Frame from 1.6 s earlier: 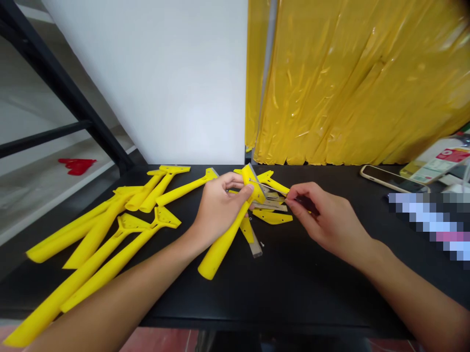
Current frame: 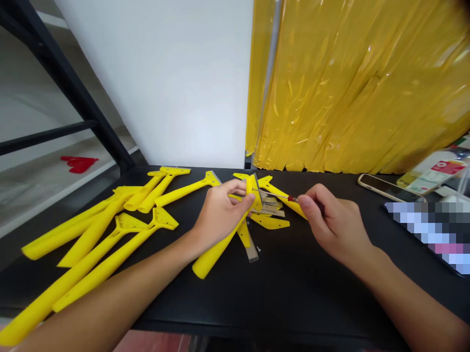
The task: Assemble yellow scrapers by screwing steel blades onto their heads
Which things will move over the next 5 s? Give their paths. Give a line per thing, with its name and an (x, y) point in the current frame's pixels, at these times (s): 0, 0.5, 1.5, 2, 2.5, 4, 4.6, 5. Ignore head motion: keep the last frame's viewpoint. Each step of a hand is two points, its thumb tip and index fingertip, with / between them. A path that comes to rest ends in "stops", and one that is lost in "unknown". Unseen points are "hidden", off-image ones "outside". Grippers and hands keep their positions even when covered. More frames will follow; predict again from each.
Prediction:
yellow scraper with blade: (229, 232) (228, 232) (224, 235) (224, 235) (221, 238) (231, 214) (235, 205) (251, 216)
screwdriver with dark red handle: (295, 199) (294, 197) (293, 198) (285, 196) (283, 200) (282, 203) (281, 207) (276, 217)
left hand: (256, 196)/(252, 196) (255, 195)/(251, 195) (253, 194)/(251, 191) (251, 192)/(251, 182) (251, 192)/(252, 184) (253, 196)/(257, 184) (253, 195)/(259, 184) (241, 175)/(228, 176)
right hand: (299, 200)/(304, 207) (295, 198)/(300, 199) (293, 201)/(293, 198) (286, 203)/(288, 201) (283, 205)/(286, 206) (279, 208)/(283, 221) (281, 205)/(289, 220) (258, 233)/(276, 231)

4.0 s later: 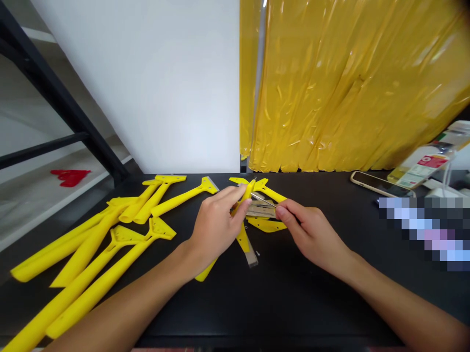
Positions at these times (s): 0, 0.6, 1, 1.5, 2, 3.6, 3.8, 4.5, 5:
yellow scraper with blade: (229, 221) (232, 212) (248, 222) (261, 211) (318, 190) (324, 200) stops
screwdriver with dark red handle: (279, 206) (278, 211) (274, 220) (281, 219) (339, 196) (287, 208) (281, 206) (276, 210) (277, 213)
yellow scraper handle: (114, 274) (114, 274) (114, 274) (114, 274) (114, 274) (152, 253) (175, 227) (215, 209) (218, 214)
left hand: (250, 201)/(254, 188) (250, 200)/(256, 188) (237, 181)/(225, 182) (247, 186)/(240, 179) (200, 198)/(199, 192) (187, 233)/(186, 230) (207, 220)/(202, 211) (233, 181)/(231, 188) (240, 188)/(235, 190)
right hand: (276, 211)/(281, 224) (277, 208)/(286, 223) (256, 237)/(274, 234) (268, 230)/(285, 236) (327, 200)/(333, 204) (280, 214)/(281, 216) (272, 210)/(275, 212) (271, 218)/(271, 214) (279, 216)/(271, 214)

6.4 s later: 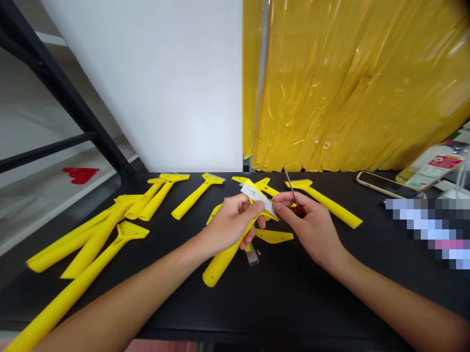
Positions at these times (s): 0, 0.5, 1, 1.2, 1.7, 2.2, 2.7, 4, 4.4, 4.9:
screwdriver with dark red handle: (295, 200) (287, 208) (281, 224) (280, 224) (285, 211) (284, 211) (282, 232) (306, 192) stops
yellow scraper handle: (235, 241) (231, 244) (232, 246) (231, 247) (229, 247) (229, 244) (217, 226) (227, 240) stops
steel blade: (259, 199) (260, 198) (261, 202) (261, 200) (265, 206) (265, 209) (244, 191) (262, 210) (262, 208) (260, 204)
yellow cover plate: (274, 237) (274, 237) (274, 237) (274, 237) (274, 237) (274, 237) (272, 234) (284, 200) (274, 200) (276, 194)
left hand: (267, 202)/(261, 213) (267, 204)/(261, 216) (273, 207)/(264, 221) (270, 205)/(264, 220) (269, 205)/(257, 227) (267, 206)/(253, 231) (250, 191)/(239, 214) (264, 209)/(259, 225) (262, 209)/(256, 225) (262, 204)/(255, 223)
right hand: (273, 205)/(271, 203) (272, 212)/(271, 212) (275, 218)/(277, 224) (272, 219)/(274, 224) (270, 212)/(275, 218) (270, 209)/(274, 217) (274, 240)/(273, 236) (288, 197)/(290, 189) (281, 201)/(286, 193) (284, 194)/(288, 206)

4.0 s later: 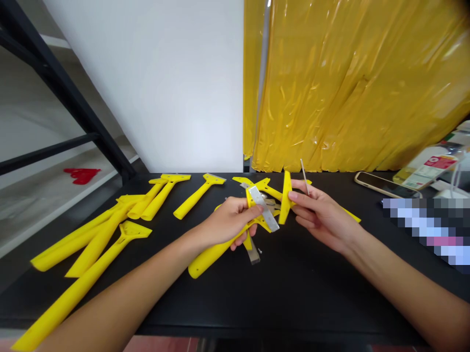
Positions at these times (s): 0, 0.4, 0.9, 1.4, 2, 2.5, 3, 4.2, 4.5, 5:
screwdriver with dark red handle: (307, 191) (306, 194) (304, 193) (291, 204) (287, 211) (287, 207) (287, 209) (285, 214) (287, 212) (289, 194)
yellow scraper handle: (229, 238) (229, 237) (229, 236) (231, 238) (232, 241) (232, 241) (231, 242) (230, 240) (230, 240) (224, 229)
steel blade: (264, 208) (264, 207) (261, 203) (263, 201) (264, 201) (264, 202) (266, 203) (265, 203) (266, 202) (258, 195)
yellow cover plate: (286, 198) (276, 198) (278, 192) (262, 203) (260, 204) (261, 206) (262, 208) (260, 207) (260, 208) (253, 199)
left hand: (265, 207)/(260, 223) (263, 207)/(257, 223) (263, 202)/(257, 221) (260, 204)/(259, 220) (268, 207)/(257, 224) (268, 208)/(261, 223) (270, 208)/(261, 225) (269, 210)/(263, 224) (270, 214)/(259, 226) (260, 202)/(248, 218)
right hand: (289, 195)/(291, 188) (282, 200)/(287, 192) (285, 192)/(289, 205) (273, 207)/(271, 208) (270, 211)/(275, 216) (270, 214)/(265, 201) (273, 210)/(265, 201) (267, 219)/(260, 208) (268, 215)/(260, 207) (287, 194)/(285, 192)

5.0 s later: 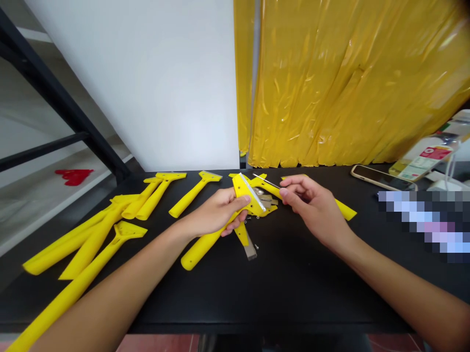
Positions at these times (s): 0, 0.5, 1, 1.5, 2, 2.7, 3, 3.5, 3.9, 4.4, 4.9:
screwdriver with dark red handle: (284, 190) (294, 189) (283, 201) (274, 217) (274, 220) (275, 219) (276, 220) (277, 221) (289, 211) (312, 186) (303, 204)
yellow scraper handle: (220, 227) (211, 217) (217, 222) (216, 221) (217, 220) (217, 220) (217, 219) (223, 209) (232, 206) (231, 204) (229, 243)
steel blade: (253, 192) (236, 180) (242, 186) (239, 185) (243, 184) (243, 184) (243, 183) (256, 190) (279, 238) (265, 226) (259, 191)
yellow cover plate: (248, 196) (231, 183) (238, 189) (235, 188) (239, 188) (239, 188) (239, 187) (249, 193) (268, 236) (255, 222) (255, 198)
small screw: hidden hidden hidden hidden hidden hidden hidden hidden hidden (293, 191) (276, 209)
left hand: (255, 199)/(244, 216) (238, 184)/(230, 196) (244, 191)/(237, 203) (241, 189)/(236, 200) (247, 191)/(238, 202) (247, 192)/(238, 200) (247, 191)/(238, 201) (252, 201)/(247, 206) (255, 212)/(257, 227) (254, 217)/(258, 213) (267, 203)/(259, 208)
right hand: (282, 190)/(280, 187) (290, 187)/(295, 186) (284, 195)/(281, 202) (263, 225)/(252, 222) (264, 222)/(252, 219) (266, 221)/(259, 220) (266, 222)/(259, 221) (265, 227)/(266, 229) (275, 216)/(274, 217) (292, 192)/(294, 196) (276, 212)/(278, 213)

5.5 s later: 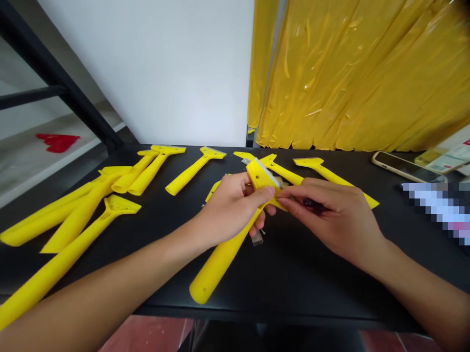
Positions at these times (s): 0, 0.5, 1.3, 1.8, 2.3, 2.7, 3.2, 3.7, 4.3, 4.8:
screwdriver with dark red handle: (310, 203) (313, 200) (296, 202) (300, 195) (304, 190) (301, 195) (313, 214) (309, 204) (311, 217) (313, 225)
yellow scraper handle: (233, 240) (236, 233) (238, 237) (237, 241) (238, 236) (238, 230) (239, 229) (237, 226) (241, 218) (241, 218)
steel blade: (269, 175) (269, 172) (270, 179) (269, 182) (270, 181) (269, 179) (273, 178) (274, 178) (281, 177) (281, 178)
yellow cover plate: (263, 183) (264, 180) (263, 185) (263, 188) (265, 187) (264, 184) (268, 184) (268, 184) (273, 180) (275, 182)
left hand: (280, 190)/(275, 196) (278, 188)/(273, 191) (275, 194)/(270, 200) (275, 196)/(270, 201) (276, 194)/(273, 198) (275, 188)/(274, 193) (279, 188)/(275, 191) (276, 189)/(267, 183) (263, 203)/(279, 192) (264, 201)/(274, 191)
right hand: (285, 201)/(278, 201) (287, 196)/(280, 190) (281, 204)/(278, 206) (277, 202)/(277, 206) (277, 199)/(278, 189) (276, 195)/(278, 206) (281, 187)/(280, 207) (277, 196)/(282, 204) (279, 196)/(296, 200) (285, 182)/(291, 195)

